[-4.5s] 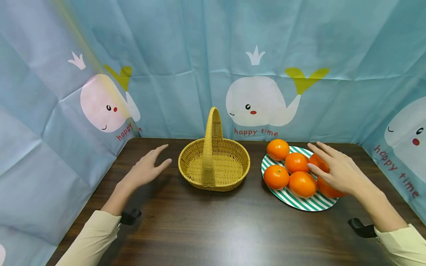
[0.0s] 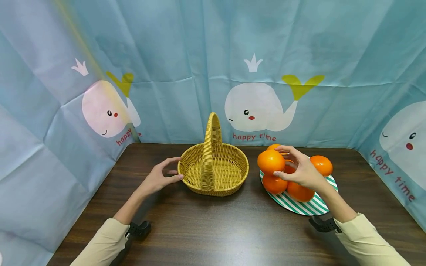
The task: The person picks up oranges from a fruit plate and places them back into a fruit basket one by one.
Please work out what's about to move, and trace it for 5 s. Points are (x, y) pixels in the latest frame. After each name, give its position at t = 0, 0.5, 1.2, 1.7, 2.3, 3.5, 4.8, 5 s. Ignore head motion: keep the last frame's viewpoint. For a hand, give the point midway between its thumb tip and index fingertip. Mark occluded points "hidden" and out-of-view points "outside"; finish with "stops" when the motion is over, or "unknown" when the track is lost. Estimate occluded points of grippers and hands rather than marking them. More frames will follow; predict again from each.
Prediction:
orange: (271, 162) (252, 163) (238, 162) (231, 173) (216, 159) stops
right hand: (272, 162) (252, 163) (237, 162) (237, 164) (263, 158) (318, 163) (313, 187) (309, 189)

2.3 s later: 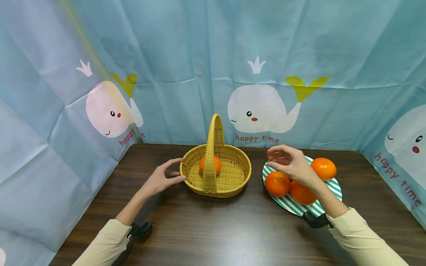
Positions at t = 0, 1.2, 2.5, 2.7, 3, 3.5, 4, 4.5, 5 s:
orange: (303, 193) (303, 193) (303, 193) (303, 193) (303, 193) (305, 191) (308, 190) (314, 182) (310, 175)
right hand: (265, 160) (321, 165) (316, 189) (312, 191) (308, 192) (306, 192) (310, 192) (319, 183) (315, 178)

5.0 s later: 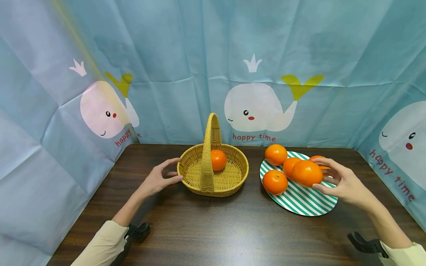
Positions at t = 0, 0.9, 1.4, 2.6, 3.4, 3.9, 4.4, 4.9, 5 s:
orange: (307, 173) (280, 162) (260, 160) (233, 168) (194, 167) stops
right hand: (311, 175) (284, 163) (262, 161) (232, 167) (248, 165) (276, 163) (282, 172) (275, 181) (273, 182)

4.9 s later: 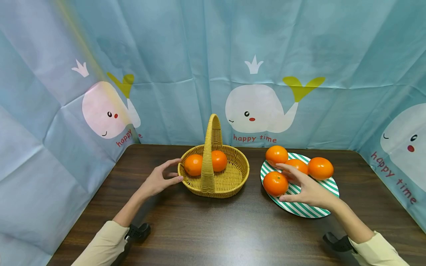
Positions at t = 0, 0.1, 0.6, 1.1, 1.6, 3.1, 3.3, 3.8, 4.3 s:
orange: (276, 183) (276, 183) (275, 183) (274, 182) (275, 176) (250, 163) (244, 165) (235, 168) (209, 180)
right hand: (275, 182) (274, 183) (271, 184) (271, 183) (272, 177) (246, 163) (240, 165) (232, 169) (235, 170)

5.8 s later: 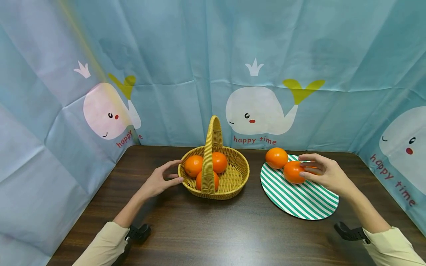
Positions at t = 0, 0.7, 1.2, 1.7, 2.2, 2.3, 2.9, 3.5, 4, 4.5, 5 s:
orange: (295, 172) (295, 172) (295, 172) (294, 173) (295, 171) (295, 170) (289, 163) (272, 160) (256, 160) (242, 164) (234, 169)
right hand: (298, 168) (296, 168) (291, 171) (291, 172) (291, 170) (291, 169) (287, 163) (270, 158) (254, 159) (238, 163) (230, 169)

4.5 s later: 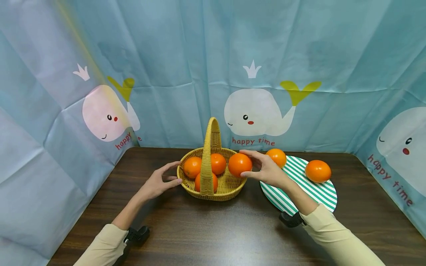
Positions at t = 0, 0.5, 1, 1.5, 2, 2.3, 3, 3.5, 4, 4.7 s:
orange: (240, 165) (233, 170) (229, 178) stops
right hand: (236, 164) (229, 170) (237, 167) (259, 164) (276, 163) (276, 159) (271, 156) (273, 158) (273, 159) (276, 162)

